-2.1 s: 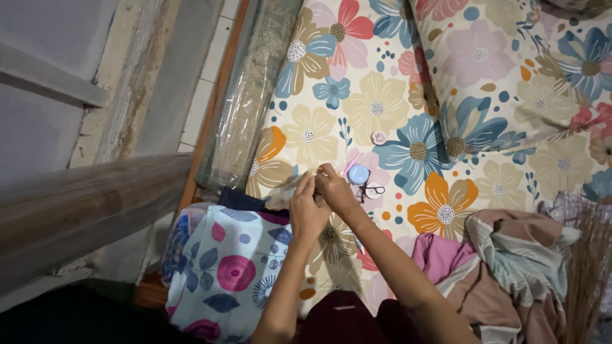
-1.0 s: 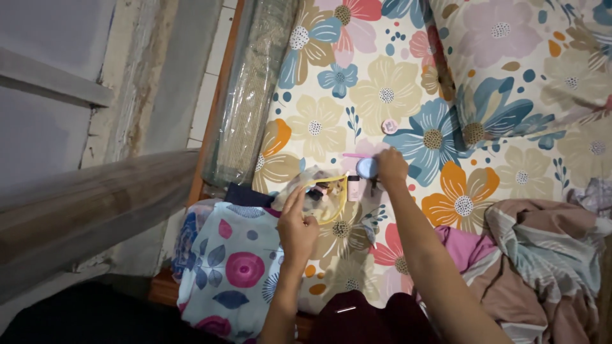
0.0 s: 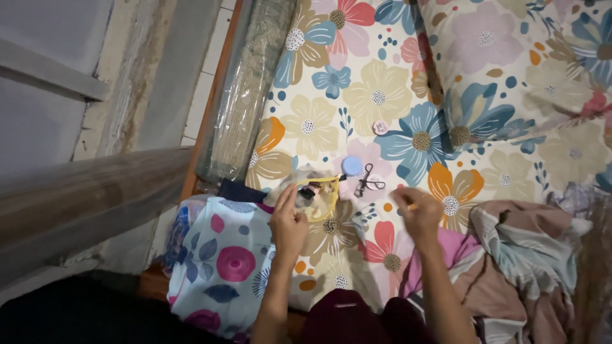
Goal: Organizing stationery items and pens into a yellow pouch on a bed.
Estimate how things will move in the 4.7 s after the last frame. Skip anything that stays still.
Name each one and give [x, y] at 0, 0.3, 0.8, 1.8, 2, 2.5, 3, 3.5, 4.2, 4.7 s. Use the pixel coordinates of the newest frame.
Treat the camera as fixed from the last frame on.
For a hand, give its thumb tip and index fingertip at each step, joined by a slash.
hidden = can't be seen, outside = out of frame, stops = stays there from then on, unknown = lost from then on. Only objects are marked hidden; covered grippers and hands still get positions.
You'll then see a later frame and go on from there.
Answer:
clear pouch with yellow zip top: [306, 194] [305, 192] [297, 190] [303, 192] [301, 190] [289, 190] [290, 189] [300, 191] stops
round blue container: [352, 166] [352, 166] [352, 166] [347, 156] [354, 151] hidden hidden hidden hidden hidden
small round pink jar: [380, 127] [380, 127] [380, 127] [380, 127] [380, 127] [380, 127] [380, 127] [380, 127] [373, 125] [374, 162]
right hand: [394, 195]/[396, 191] [333, 207]/[335, 207] [303, 196]/[305, 192] [347, 169]/[337, 157] [353, 162]/[352, 142] [303, 202]/[300, 195] [294, 214]/[298, 211] [356, 163]/[353, 159] [375, 135]/[372, 127] [375, 165]/[378, 161]

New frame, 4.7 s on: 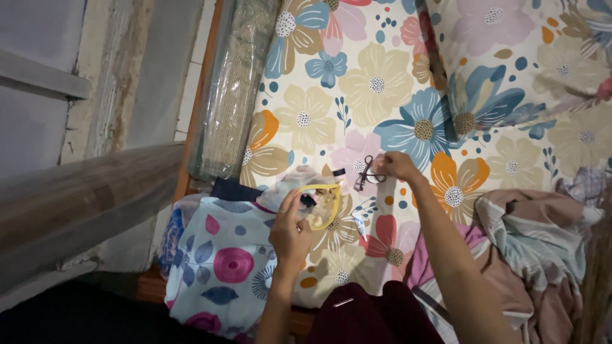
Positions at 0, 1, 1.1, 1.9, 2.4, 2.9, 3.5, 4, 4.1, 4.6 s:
small round pink jar: [380, 162] [409, 186] [395, 189] hidden hidden hidden hidden hidden hidden hidden
small white tube: [360, 226] [360, 226] [360, 226] [360, 226] [360, 226] [359, 223] [358, 220] [333, 206] [315, 204] hidden
left hand: [298, 219]/[298, 191] [296, 221]/[296, 193] [299, 222]/[298, 194] [310, 224]/[311, 197] [312, 225]/[313, 198] [309, 223]/[307, 195] [304, 218]/[303, 189] [305, 217]/[304, 191] [306, 217]/[305, 191] [309, 221]/[307, 193]
right hand: [379, 164]/[383, 161] [396, 185]/[403, 178] [397, 186]/[404, 177] [292, 195]/[290, 183] [289, 201]/[287, 193] [302, 211]/[301, 205] [356, 227]/[364, 221] [342, 216]/[344, 205] [325, 214]/[325, 202] [292, 197]/[285, 182]

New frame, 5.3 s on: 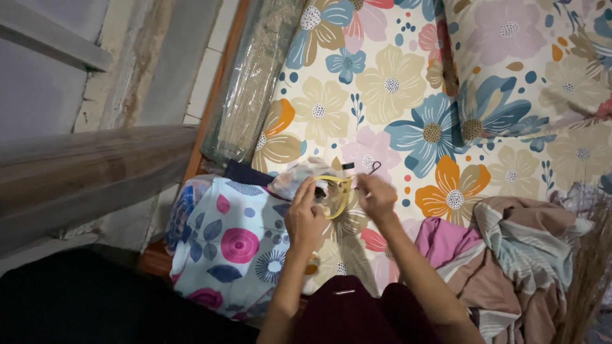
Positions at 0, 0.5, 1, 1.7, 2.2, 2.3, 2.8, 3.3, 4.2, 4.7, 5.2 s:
clear pouch with yellow zip top: [311, 185] [312, 186] [311, 186] [305, 180] [305, 179] [307, 180] [311, 185] [307, 183] [302, 186] [303, 188] [315, 233]
black eyelash curler: [373, 170] [370, 175] [375, 192] hidden hidden hidden [329, 193] [322, 197] hidden hidden hidden
pale pink bottle with black cap: [349, 170] [349, 170] [349, 170] [349, 170] [349, 170] [349, 170] [347, 170] [346, 191] hidden hidden hidden
left hand: [312, 205]/[313, 179] [311, 206]/[313, 180] [313, 205]/[314, 179] [311, 206]/[312, 180] [309, 205]/[310, 180] [309, 204]/[310, 179] [306, 205]/[307, 179] [309, 208]/[310, 183] [314, 215]/[313, 191] [311, 212]/[309, 192] [309, 228]/[311, 210]
right hand: [360, 183]/[359, 176] [366, 187]/[367, 177] [376, 191]/[380, 174] [308, 198]/[312, 194] [316, 206]/[316, 196] [327, 201]/[326, 196] [345, 175]/[349, 164] [354, 197]/[357, 183] [296, 197]/[293, 173] [321, 205]/[315, 193] [367, 208]/[362, 196]

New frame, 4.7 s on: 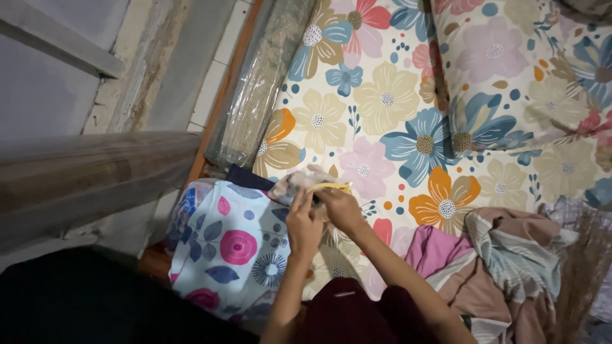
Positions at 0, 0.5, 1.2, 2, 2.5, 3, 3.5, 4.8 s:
clear pouch with yellow zip top: [306, 186] [318, 234] [399, 311] outside outside outside outside outside
left hand: [313, 209]/[311, 190] [310, 222]/[313, 205] [350, 280]/[354, 244] outside/[402, 323] outside outside outside [316, 303]/[357, 261]
right hand: [323, 205]/[317, 193] [366, 208]/[362, 197] [423, 237]/[424, 233] outside outside outside outside outside

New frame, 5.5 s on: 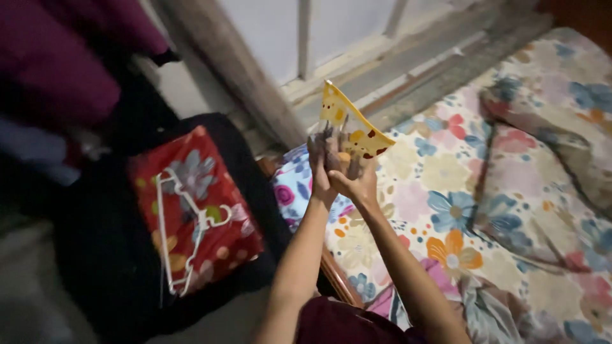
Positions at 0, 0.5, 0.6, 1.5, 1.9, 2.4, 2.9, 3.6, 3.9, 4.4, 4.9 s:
clear pouch with yellow zip top: [348, 134] [286, 148] [274, 153] [197, 187] [199, 184] [191, 161] stops
stick broom: outside outside outside outside outside outside outside outside [513, 331] [494, 322] [499, 330]
left hand: [317, 150]/[320, 138] [256, 171]/[253, 176] [237, 177]/[252, 166] [178, 205]/[182, 202] [186, 190]/[189, 189] [238, 162]/[222, 151] [350, 215]/[349, 208] [429, 303]/[428, 297] [440, 322]/[438, 317] [434, 323]/[432, 319] [433, 322]/[430, 321]
right hand: [334, 169]/[364, 143] [280, 175]/[284, 162] [268, 178]/[270, 165] [203, 188]/[200, 179] [211, 183]/[218, 176] [284, 175]/[296, 164] [399, 249]/[415, 248] outside outside outside outside

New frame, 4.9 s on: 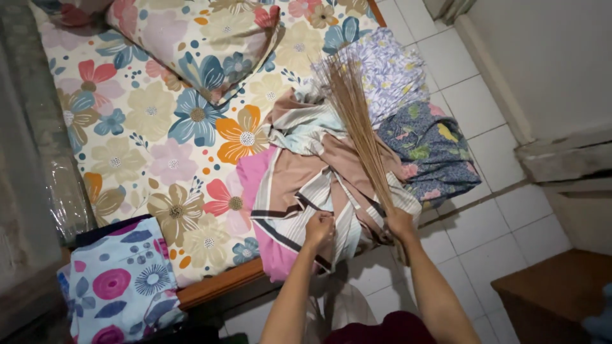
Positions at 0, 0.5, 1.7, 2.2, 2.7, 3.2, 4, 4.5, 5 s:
stick broom: [363, 143] [292, 133] [196, 196] [200, 186] [190, 198] stops
brown and white striped cloth: [320, 177] [320, 177] [327, 183] [326, 177] [320, 175] [301, 217] [241, 245] outside outside
left hand: [334, 215]/[334, 213] [332, 209]/[320, 206] [239, 252]/[229, 255] [234, 236]/[217, 232] [280, 208]/[251, 199] [320, 211]/[297, 189] [211, 339]/[169, 340] outside outside
right hand: [382, 220]/[386, 216] [311, 220]/[313, 217] [318, 183]/[341, 167] [329, 160]/[352, 151] [329, 157]/[326, 152] [259, 256]/[255, 247] [282, 213]/[285, 188] [171, 306]/[165, 273] outside

